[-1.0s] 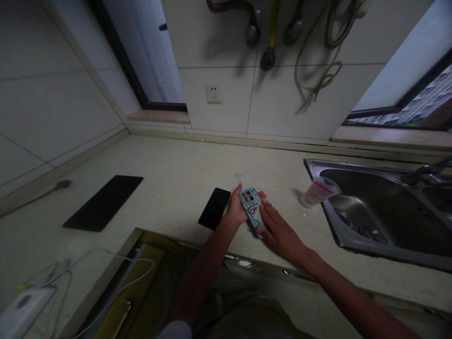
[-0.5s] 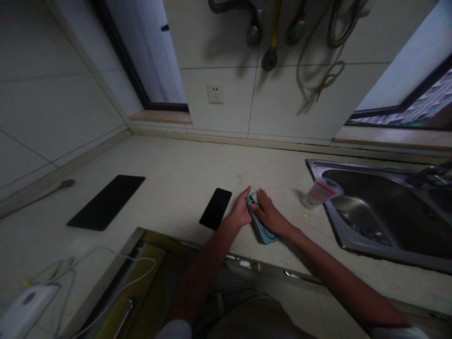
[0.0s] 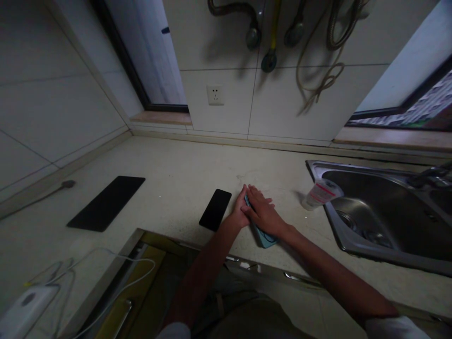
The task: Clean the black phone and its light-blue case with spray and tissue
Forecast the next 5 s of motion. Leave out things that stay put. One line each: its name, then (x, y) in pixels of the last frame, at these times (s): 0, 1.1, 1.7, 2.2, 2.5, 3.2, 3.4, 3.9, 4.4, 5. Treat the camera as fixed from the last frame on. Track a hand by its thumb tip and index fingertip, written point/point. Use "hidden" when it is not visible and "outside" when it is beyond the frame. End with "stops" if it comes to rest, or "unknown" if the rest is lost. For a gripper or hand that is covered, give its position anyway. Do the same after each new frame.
light-blue cartoon phone case: (261, 226) (262, 225) (259, 220) (257, 216) (259, 218) (258, 213) (257, 212) (258, 216) (261, 219) (261, 223)
white tissue: (247, 202) hidden (249, 208) (262, 225) (258, 227) (248, 232) (245, 234) (266, 236) (267, 198) (240, 189)
left hand: (248, 185)/(261, 187) (253, 189)/(259, 196) unknown
right hand: (242, 208)/(243, 188) (256, 196)/(251, 197) (253, 218)/(243, 213) (266, 242)/(256, 244) (271, 216)/(266, 219) (249, 218)/(244, 222) (252, 240)/(244, 244) (270, 237)/(264, 241) (271, 196)/(269, 197) (244, 193)/(242, 193)

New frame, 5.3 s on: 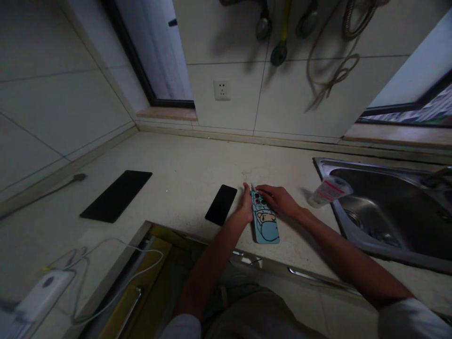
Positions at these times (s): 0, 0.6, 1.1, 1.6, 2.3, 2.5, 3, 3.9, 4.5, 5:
light-blue cartoon phone case: (265, 217) (262, 213) (263, 214) (263, 212) (261, 210) (263, 210) (267, 207) (275, 201) stops
black phone with white back: (221, 205) (221, 205) (221, 205) (221, 205) (221, 205) (221, 205) (221, 205) (224, 199) (228, 203) (261, 209)
white tissue: (253, 187) (255, 209) (251, 200) (256, 211) (265, 231) (277, 226) (287, 219) (296, 220) (286, 211) (269, 180)
right hand: (260, 193)/(253, 191) (265, 221)/(255, 216) (259, 205)/(250, 201) (270, 212)/(261, 210) (276, 234)/(266, 233) (286, 226)/(276, 224) (293, 216)/(286, 211) (301, 211)/(297, 210) (290, 201)/(285, 199) (275, 188)/(270, 186)

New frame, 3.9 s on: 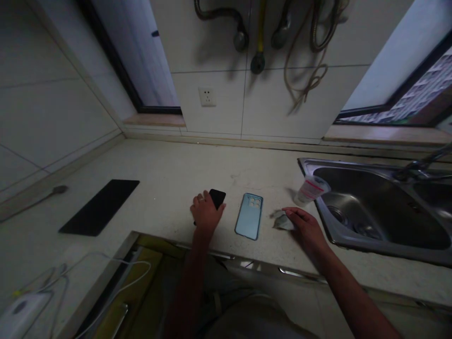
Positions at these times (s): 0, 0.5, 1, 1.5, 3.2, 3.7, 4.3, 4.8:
black phone with white back: (213, 204) (216, 208) (248, 212) (245, 207) (241, 218) (248, 224) (239, 218) (238, 218)
white tissue: (282, 220) (272, 212) (254, 183) (243, 214) (241, 206) (236, 188) (236, 205) (243, 203)
left hand: (224, 203)/(209, 192) (226, 201)/(215, 195) (239, 193)/(253, 198) (229, 192)/(253, 197) (237, 195)/(244, 193) (244, 198)/(259, 214) (225, 194)/(245, 190) (224, 195)/(243, 191)
right hand: (287, 212)/(284, 211) (275, 202)/(271, 201) (260, 191)/(255, 188) (245, 236)/(227, 224) (239, 206)/(233, 189) (235, 187)/(229, 180) (244, 230)/(228, 220) (248, 231)/(235, 220)

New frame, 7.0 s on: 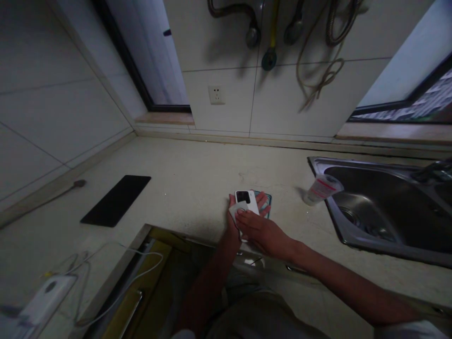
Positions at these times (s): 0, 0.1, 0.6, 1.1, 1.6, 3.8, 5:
black phone with white back: hidden (246, 209) (238, 210) (237, 207) (237, 208) (243, 225) (229, 219)
white tissue: (238, 212) (239, 221) (240, 215) (247, 214) (247, 217) hidden (271, 232)
right hand: (246, 236)/(232, 224) (250, 246)/(236, 233) (250, 236)/(239, 228) (258, 230)/(247, 223) (259, 228)/(250, 224) (237, 254)/(216, 244) (270, 221)/(263, 221)

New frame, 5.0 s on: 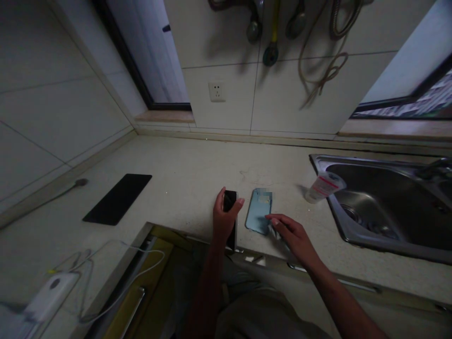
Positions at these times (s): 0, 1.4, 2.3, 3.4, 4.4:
light-blue cartoon phone case: (258, 211) (258, 211) (258, 212) (246, 210) (248, 210)
black phone with white back: (230, 217) (228, 208) (229, 208) (242, 209) (245, 206)
white tissue: (273, 230) (280, 198) (282, 202) stops
left hand: (242, 199)/(227, 188) (243, 200)/(232, 190) (233, 216)/(220, 202) (250, 217)/(234, 200) (253, 210)/(237, 195)
right hand: (272, 219)/(265, 219) (280, 207)/(275, 199) (269, 219)/(264, 213) (256, 218)/(253, 209) (259, 216)/(256, 209)

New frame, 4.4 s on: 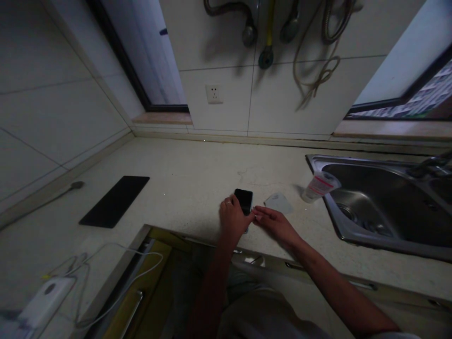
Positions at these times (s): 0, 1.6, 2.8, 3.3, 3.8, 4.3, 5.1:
light-blue cartoon phone case: (246, 210) (255, 214) (247, 200) (247, 209) (242, 207) (238, 205) (235, 207)
black phone with white back: (242, 206) (255, 214) (247, 200) (247, 208) (242, 206) (238, 204) (235, 206)
left hand: (250, 211)/(234, 196) (243, 194)/(244, 200) (255, 213)/(246, 203) (242, 203)/(242, 200) (235, 201)/(235, 198) (244, 216)/(230, 199) (216, 204)/(217, 206)
right hand: (256, 217)/(253, 209) (256, 208)/(255, 211) (257, 210)/(258, 213) (251, 222)/(266, 228) (252, 222)/(261, 230) (280, 206)/(276, 199) (276, 223)/(284, 228)

